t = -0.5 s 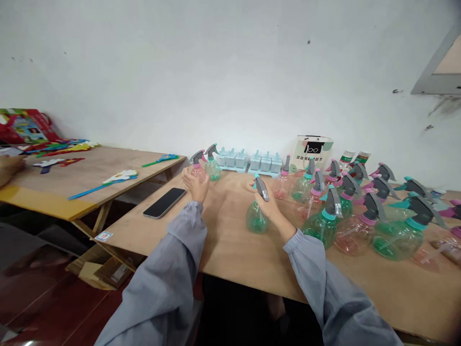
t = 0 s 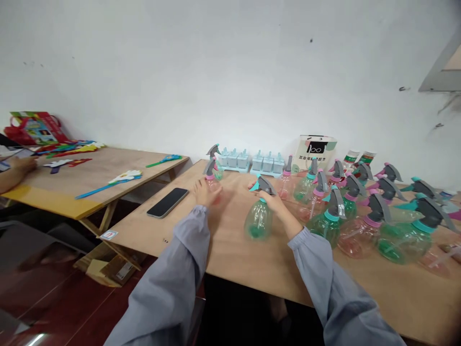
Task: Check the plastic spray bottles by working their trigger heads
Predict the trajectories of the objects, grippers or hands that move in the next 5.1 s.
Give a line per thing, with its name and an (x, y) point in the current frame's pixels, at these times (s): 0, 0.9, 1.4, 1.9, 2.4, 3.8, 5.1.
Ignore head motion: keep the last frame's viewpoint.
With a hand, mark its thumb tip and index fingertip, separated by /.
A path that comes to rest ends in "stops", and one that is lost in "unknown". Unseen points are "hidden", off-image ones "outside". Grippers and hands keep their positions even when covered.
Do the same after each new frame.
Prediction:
light green spray bottle: (259, 213) (258, 217) (259, 217) (255, 214) (255, 207) (286, 190) (286, 190)
pink spray bottle: (212, 185) (221, 205) (221, 205) (222, 205) (222, 205) (233, 205) (262, 217)
light green spray bottle: (216, 164) (216, 164) (216, 164) (216, 164) (216, 164) (216, 164) (219, 174)
left hand: (220, 187)/(208, 180) (223, 203)/(219, 192) (221, 200)/(220, 193) (221, 200)/(221, 193) (220, 200)/(221, 193) (231, 203)/(231, 192) (224, 177)/(215, 170)
right hand: (256, 192)/(251, 186) (264, 189)/(260, 184) (265, 188)/(259, 181) (263, 187)/(259, 178) (261, 184)/(258, 181) (243, 203)/(254, 185) (258, 205)/(252, 195)

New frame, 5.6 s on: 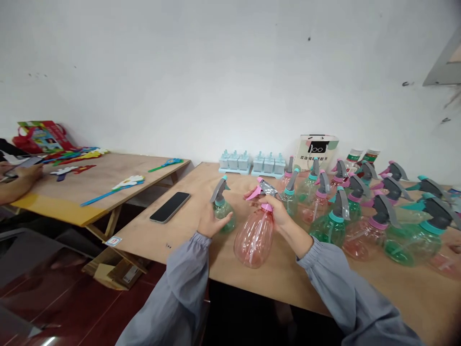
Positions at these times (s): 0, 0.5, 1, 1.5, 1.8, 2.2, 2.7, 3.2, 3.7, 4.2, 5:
pink spray bottle: (256, 231) (262, 230) (266, 230) (267, 229) (268, 231) (287, 228) stops
light green spray bottle: (224, 209) (224, 212) (224, 212) (224, 212) (224, 213) (223, 212) (225, 218) (233, 231) (241, 227) (244, 228) (232, 217)
left hand: (231, 211)/(220, 194) (230, 212)/(220, 199) (230, 212)/(220, 200) (229, 212)/(220, 201) (229, 212)/(219, 200) (224, 212)/(213, 195) (234, 193)/(235, 190) (229, 193)/(236, 192) (235, 196)/(243, 188) (239, 198)/(246, 192) (234, 195)/(241, 188)
right hand: (260, 200)/(252, 198) (263, 200)/(258, 196) (267, 199)/(262, 197) (269, 201)/(264, 196) (270, 203)/(266, 200) (284, 211)/(282, 204) (281, 216)/(283, 206) (282, 215)/(283, 208) (282, 215)/(282, 210) stops

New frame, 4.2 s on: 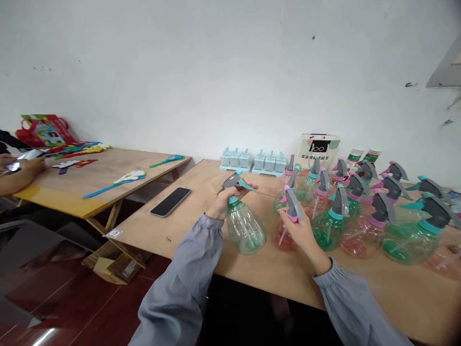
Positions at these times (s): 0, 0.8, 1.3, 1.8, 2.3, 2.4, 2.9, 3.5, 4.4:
pink spray bottle: (285, 226) (285, 226) (286, 227) (285, 226) (283, 223) (281, 224) (261, 223) (259, 233) (256, 228)
light green spray bottle: (244, 220) (232, 210) (220, 201) (217, 177) (222, 164) stops
left hand: (240, 193)/(247, 187) (234, 190)/(241, 183) (227, 189)/(221, 182) (223, 180)/(213, 175) (225, 164)/(214, 159) (225, 165)/(217, 160) (276, 205)/(273, 194) (262, 193)/(261, 201) (256, 194)/(256, 197)
right hand: (280, 211)/(281, 207) (279, 212)/(279, 208) (279, 212)/(279, 210) (281, 214)/(281, 214) (278, 217)/(278, 216) (278, 217)/(277, 216) (268, 222)/(265, 211) (280, 205)/(297, 193) (279, 209)/(293, 195)

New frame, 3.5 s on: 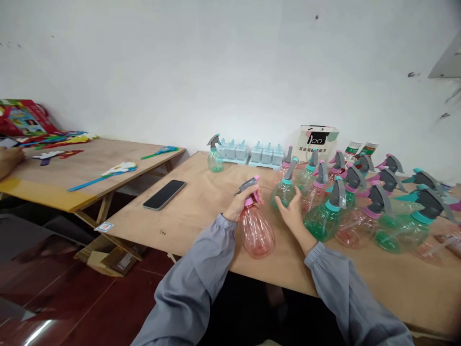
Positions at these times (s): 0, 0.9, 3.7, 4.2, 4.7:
light green spray bottle: (284, 189) (281, 192) (258, 206) (251, 209) (249, 217)
pink spray bottle: (256, 226) (252, 220) (202, 166) stops
pink spray bottle: (286, 163) (286, 163) (286, 163) (286, 163) (282, 187)
left hand: (259, 185)/(257, 193) (252, 186)/(252, 189) (269, 198)/(263, 185) (252, 188)/(249, 178) (243, 191)/(247, 183)
right hand: (276, 197)/(293, 185) (276, 201)/(290, 187) (252, 223)/(262, 201) (269, 176)/(292, 170) (267, 197)/(287, 186)

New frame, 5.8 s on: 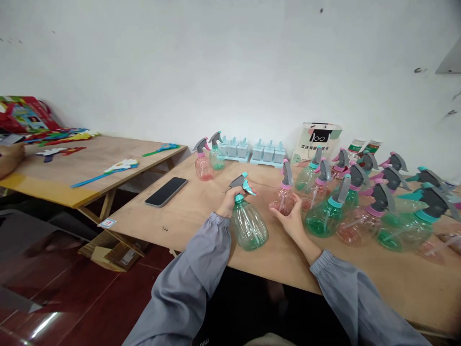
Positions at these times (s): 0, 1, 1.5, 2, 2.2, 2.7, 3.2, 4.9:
light green spray bottle: (249, 220) (228, 201) (183, 181) (187, 178) stops
pink spray bottle: (285, 195) (283, 194) (282, 195) (282, 194) (281, 195) (269, 204) (249, 208) (248, 216)
dark green spray bottle: (326, 212) (326, 212) (326, 212) (326, 212) (326, 212) (326, 212) (326, 212) (300, 211)
left hand: (245, 192)/(248, 186) (229, 178)/(231, 173) (187, 161)/(182, 162) unknown
right hand: (272, 208)/(291, 193) (271, 208)/(290, 193) (271, 208)/(289, 193) (270, 209)/(288, 193) (270, 209)/(288, 193) (258, 223)/(275, 199) (333, 204)/(354, 194) (292, 209)/(309, 193)

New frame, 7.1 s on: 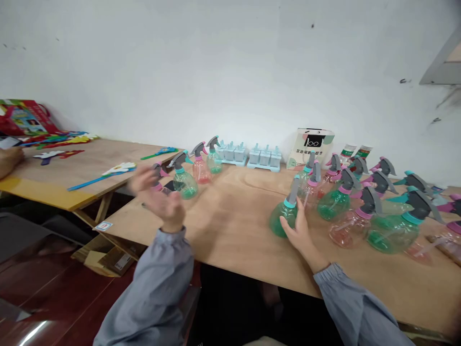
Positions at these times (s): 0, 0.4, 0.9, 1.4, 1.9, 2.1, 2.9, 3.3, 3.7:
dark green spray bottle: (285, 213) (264, 220) (255, 217) (256, 225) (254, 221) (250, 222) (251, 209) (226, 190) (226, 187)
left hand: (198, 188)/(184, 165) (283, 201)/(276, 189) (250, 191)/(255, 183) (253, 197)/(256, 193) (252, 197)/(257, 190) (250, 196)/(254, 193) (241, 186)/(241, 184) (233, 173)/(231, 167) (229, 197)/(220, 184)
right hand: (281, 216)/(293, 196) (266, 228)/(268, 206) (299, 192)/(321, 184) (295, 196)/(315, 187) (291, 199)/(309, 189) stops

